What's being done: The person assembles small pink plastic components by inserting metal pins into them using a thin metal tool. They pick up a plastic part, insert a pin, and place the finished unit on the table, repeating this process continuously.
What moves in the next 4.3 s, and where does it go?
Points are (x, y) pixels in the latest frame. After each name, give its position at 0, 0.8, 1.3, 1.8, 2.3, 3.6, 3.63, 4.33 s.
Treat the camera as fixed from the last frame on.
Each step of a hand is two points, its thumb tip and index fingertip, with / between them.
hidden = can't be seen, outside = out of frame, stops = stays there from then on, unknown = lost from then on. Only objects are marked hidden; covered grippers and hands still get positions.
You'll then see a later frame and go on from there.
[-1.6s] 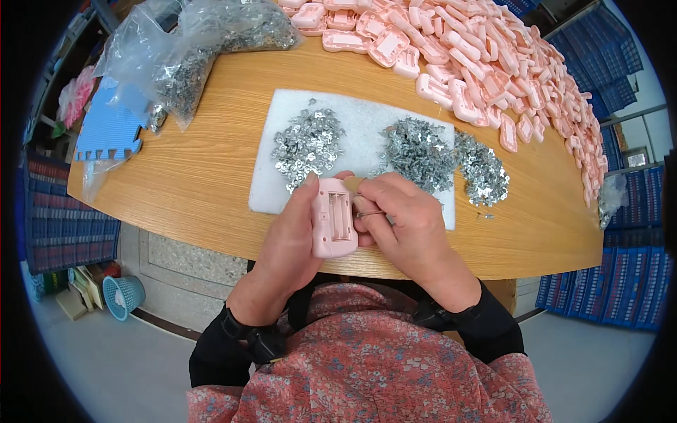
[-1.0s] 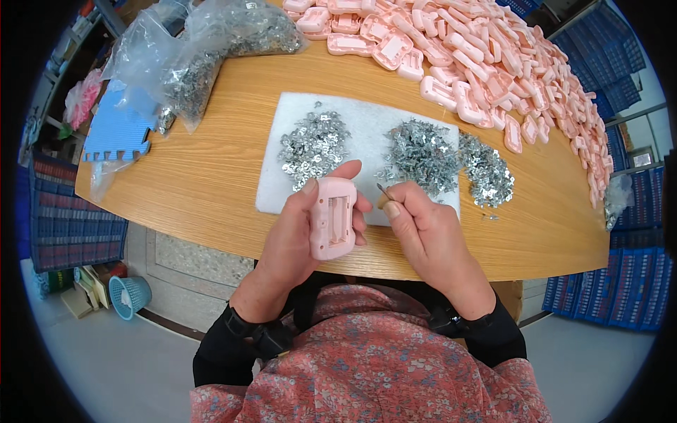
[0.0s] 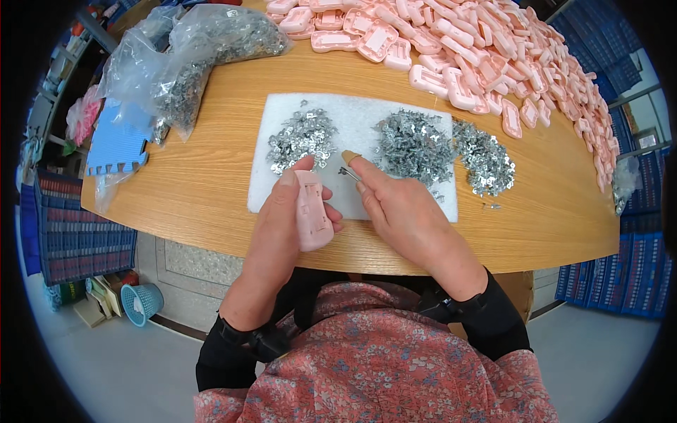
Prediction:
pink plastic battery housing: (312, 210) (292, 216) (292, 216) (292, 218) (291, 218) (308, 200) stops
small metal contact: (343, 170) hidden hidden hidden hidden (337, 183) (337, 183) (339, 188)
left hand: (283, 171)/(314, 163) (260, 179)/(300, 167) (262, 180)/(301, 169) (264, 181)/(302, 170) (261, 181)/(302, 171) (335, 190)/(325, 156) stops
right hand: (367, 190)/(354, 164) (363, 182)/(353, 168) (374, 188)/(358, 178) (379, 191)/(363, 181) (386, 195)/(366, 176) (355, 204)/(349, 177) (353, 205)/(347, 178) (356, 194)/(351, 182)

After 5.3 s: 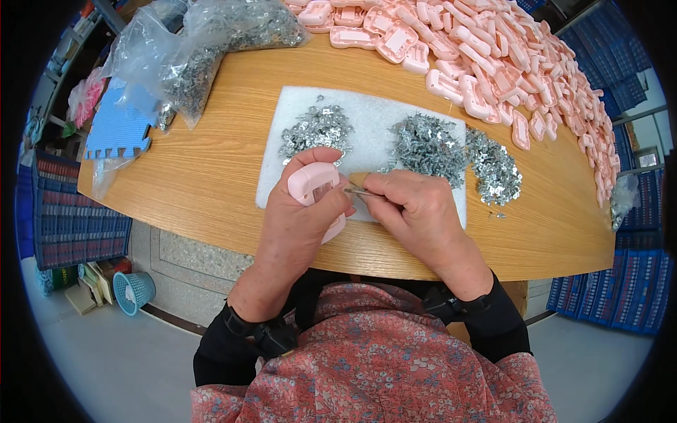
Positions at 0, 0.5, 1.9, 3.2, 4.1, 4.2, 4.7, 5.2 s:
pink plastic battery housing: (317, 199) (318, 191) (321, 191) (320, 187) (318, 184) (318, 184) (300, 182) (269, 182)
thin metal tool: (368, 195) (368, 185) (379, 177) (377, 176) (377, 175) (377, 175) (372, 158) (363, 173)
small metal contact: (348, 190) (356, 200) (361, 195) (359, 193) (358, 191) (358, 191) hidden hidden
left hand: (345, 192)/(333, 154) (352, 192)/(341, 161) (355, 190)/(344, 158) (354, 189)/(347, 157) (353, 188)/(342, 153) (352, 186)/(341, 152) (333, 170)/(318, 138) (297, 162)/(283, 136)
right hand: (371, 196)/(368, 187) (366, 204)/(362, 204) (365, 201)/(368, 202) (363, 201)/(367, 201) (362, 198)/(367, 200) (362, 196)/(367, 200) (379, 177)/(377, 163) (381, 185)/(374, 169)

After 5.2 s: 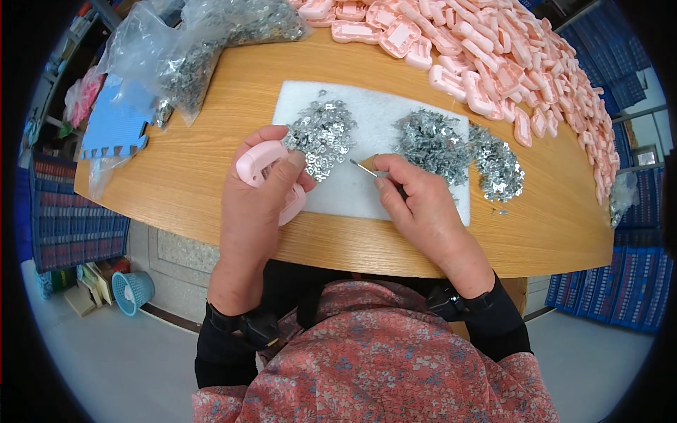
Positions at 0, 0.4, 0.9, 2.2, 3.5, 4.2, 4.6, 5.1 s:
pink plastic battery housing: (271, 180) (254, 181) (260, 187) (262, 189) (316, 197) (339, 204) (344, 215) (355, 226)
thin metal tool: (367, 170) hidden hidden hidden (380, 184) (401, 198) (407, 209) (412, 215)
small metal contact: hidden hidden (341, 174) (346, 177) (358, 178) (374, 205) (381, 215) (390, 224)
left hand: (299, 159)/(284, 132) (274, 157)/(262, 132) (276, 163)/(269, 139) (280, 169)/(275, 142) (345, 190)/(336, 159) (370, 208)/(365, 165) (376, 218)/(373, 162) (383, 217)/(386, 180)
right hand: (385, 182)/(378, 166) (358, 190)/(346, 177) (374, 188)/(362, 179) (381, 198)/(368, 187) (387, 194)/(375, 173) (384, 209)/(394, 201) (390, 217)/(395, 207) (403, 226)/(410, 219)

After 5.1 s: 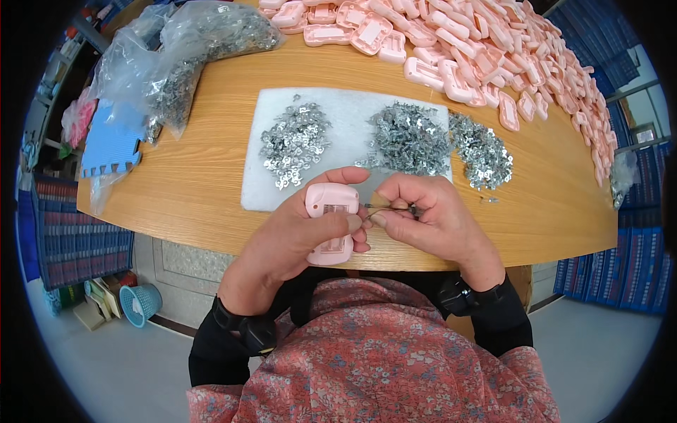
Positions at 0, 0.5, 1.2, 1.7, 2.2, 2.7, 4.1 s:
pink plastic battery housing: (331, 222) (340, 229) (344, 231) (350, 232) (361, 231) (345, 232) (327, 227)
thin metal tool: (388, 208) (363, 208) (377, 187) (387, 175) (393, 173) (403, 172) (415, 201)
small metal contact: (366, 218) (342, 208) hidden hidden hidden hidden hidden
left hand: (355, 211)/(362, 176) (322, 169)/(368, 181) (326, 171)/(366, 179) (330, 178)/(362, 180) (351, 205)/(364, 190) (351, 208)/(360, 205) (340, 195)/(370, 204)
right hand: (380, 219)/(387, 212) (365, 213)/(370, 206) (362, 211)/(357, 197) (367, 196)/(361, 196) (375, 195)/(370, 190) (378, 193)/(372, 186) (379, 209)/(379, 187)

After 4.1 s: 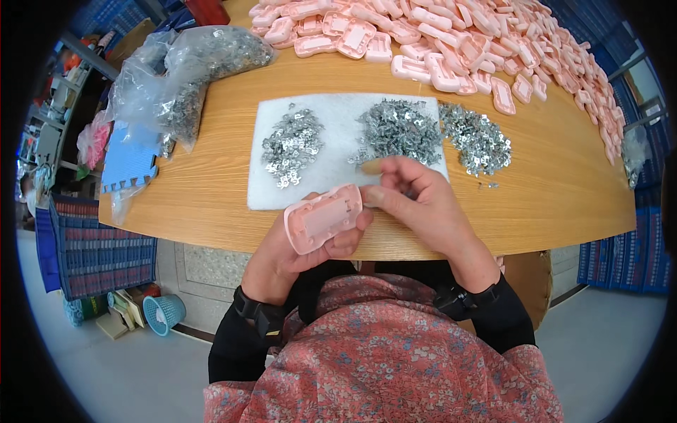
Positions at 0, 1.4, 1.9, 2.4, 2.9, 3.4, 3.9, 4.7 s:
pink plastic battery housing: (323, 219) (361, 211) (331, 208) (330, 207) (330, 208) (329, 207) (330, 208) (404, 180)
thin metal tool: (403, 188) hidden hidden (520, 145) (458, 152) (446, 130) (450, 134) (456, 181)
left hand: (332, 189)/(361, 195) (351, 170)/(393, 183) (314, 169)/(360, 176) (308, 167)/(357, 175) (308, 168)/(355, 178) (308, 166)/(356, 177) (309, 167)/(357, 178) (430, 196)/(426, 158)
right hand: (368, 198)/(369, 179) (476, 191)/(479, 191) (465, 189)/(472, 185) (505, 157)/(499, 155) (464, 160)/(463, 151) (457, 143)/(463, 140) (457, 148)/(464, 143) (449, 197)/(452, 186)

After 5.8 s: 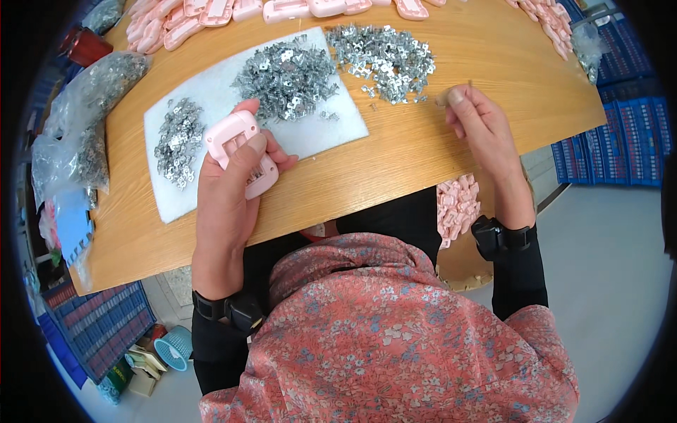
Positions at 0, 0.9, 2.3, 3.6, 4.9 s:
pink plastic battery housing: (241, 153) (240, 167) (242, 167) (241, 166) (272, 164)
thin metal tool: (470, 89) (446, 75) (437, 81) (441, 102) (331, 148)
small metal contact: hidden hidden hidden (424, 95) (314, 167)
left hand: (259, 139)/(258, 107) (256, 154)/(254, 121) (257, 152)/(256, 121) (256, 153)/(256, 122) (293, 161)/(296, 120)
right hand: (450, 99)/(445, 108) (441, 81)/(443, 73) (435, 86)/(439, 82) (435, 103)/(443, 101) (318, 159)/(326, 146)

